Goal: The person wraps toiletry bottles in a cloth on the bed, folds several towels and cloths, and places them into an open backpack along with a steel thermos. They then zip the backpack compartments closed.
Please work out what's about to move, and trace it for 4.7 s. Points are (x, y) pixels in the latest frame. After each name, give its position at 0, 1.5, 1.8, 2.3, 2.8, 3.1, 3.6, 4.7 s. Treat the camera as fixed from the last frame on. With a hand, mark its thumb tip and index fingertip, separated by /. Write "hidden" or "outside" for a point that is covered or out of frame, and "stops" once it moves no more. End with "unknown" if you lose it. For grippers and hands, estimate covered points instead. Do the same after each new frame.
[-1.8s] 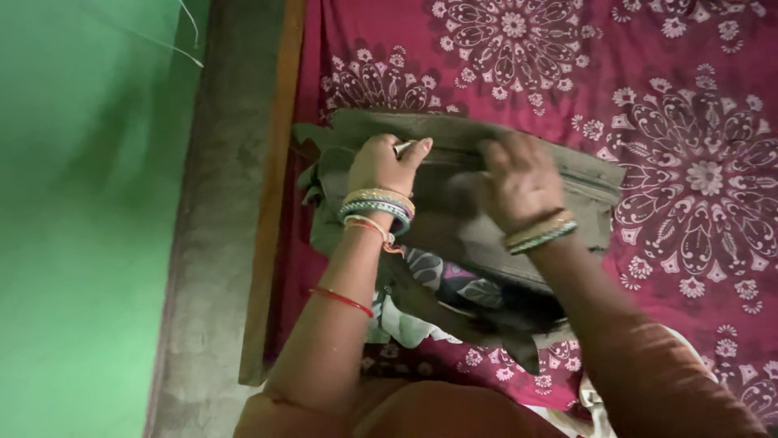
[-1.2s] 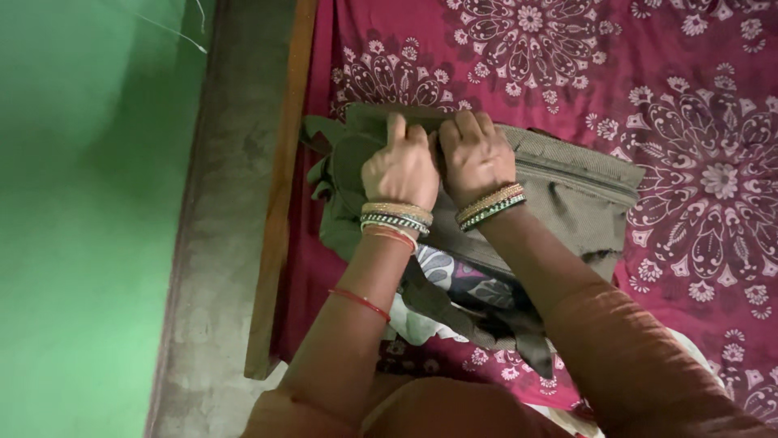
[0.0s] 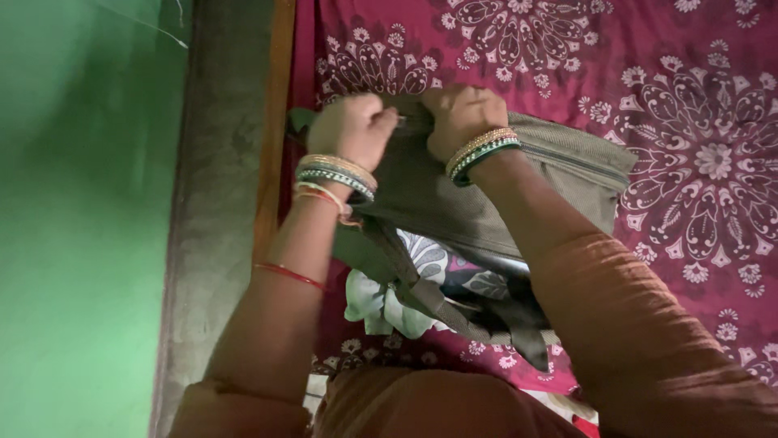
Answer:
olive green backpack: (474, 213) (466, 188) (475, 196) (495, 191) (583, 184) (618, 175) (645, 197) (686, 226)
left hand: (393, 112)/(375, 132) (379, 114)/(366, 72) (463, 130)/(455, 73) (449, 88)/(450, 87) (522, 183)/(481, 190) (567, 197)/(518, 204) (607, 228)/(576, 260) (666, 312)/(690, 295)
right hand: (438, 129)/(450, 101) (403, 280)/(411, 239) (444, 312)/(450, 276) (505, 269)/(483, 249) (688, 220)/(677, 216) (605, 266)/(617, 239) (718, 247)/(721, 265) (672, 332)/(675, 339)

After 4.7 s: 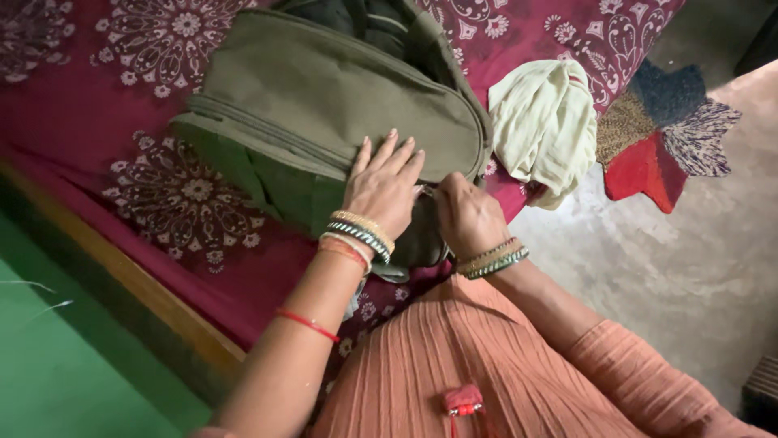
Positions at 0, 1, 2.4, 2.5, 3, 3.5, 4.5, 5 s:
olive green backpack: (340, 128) (336, 119) (333, 110) (330, 110) (328, 114) (327, 102) (342, 112) (353, 110)
left hand: (415, 190)/(416, 155) (412, 188)/(422, 150) (449, 191)/(444, 192) (447, 192)/(442, 191) (441, 196)/(434, 196) (465, 175)/(460, 178) (461, 195)/(455, 195) (353, 137)/(289, 92)
right hand: (440, 194)/(450, 193) (477, 187)/(490, 187) (489, 168)/(483, 169) (490, 164)/(484, 168) (481, 156)/(478, 154) (479, 165)/(478, 156) (459, 108)/(462, 104) (463, 99)/(459, 97)

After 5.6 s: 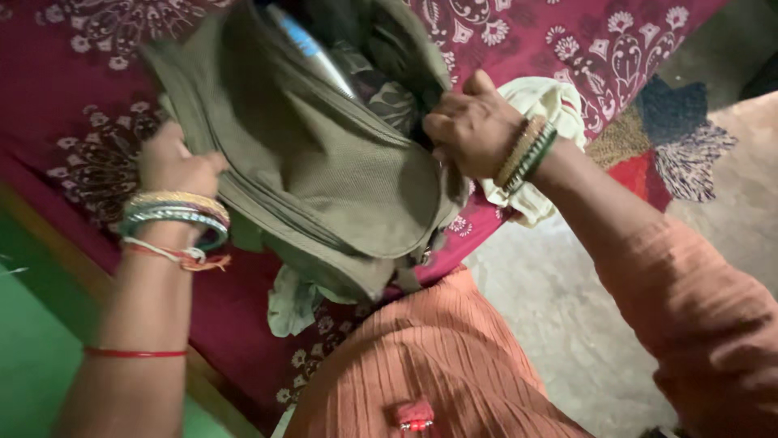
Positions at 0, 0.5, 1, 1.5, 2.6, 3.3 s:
olive green backpack: (322, 140) (401, 143) (368, 135) (376, 139) (376, 120) (369, 126)
left hand: (222, 162)/(204, 144) (317, 83)/(328, 33) (359, 249)/(331, 225) (361, 212)/(358, 211) (373, 217)/(369, 219) (363, 229)/(364, 228)
right hand: (439, 155)/(443, 142) (393, 257)/(411, 250) (367, 230)/(379, 229) (389, 198)/(404, 201) (391, 225)/(391, 226) (403, 198)/(405, 200)

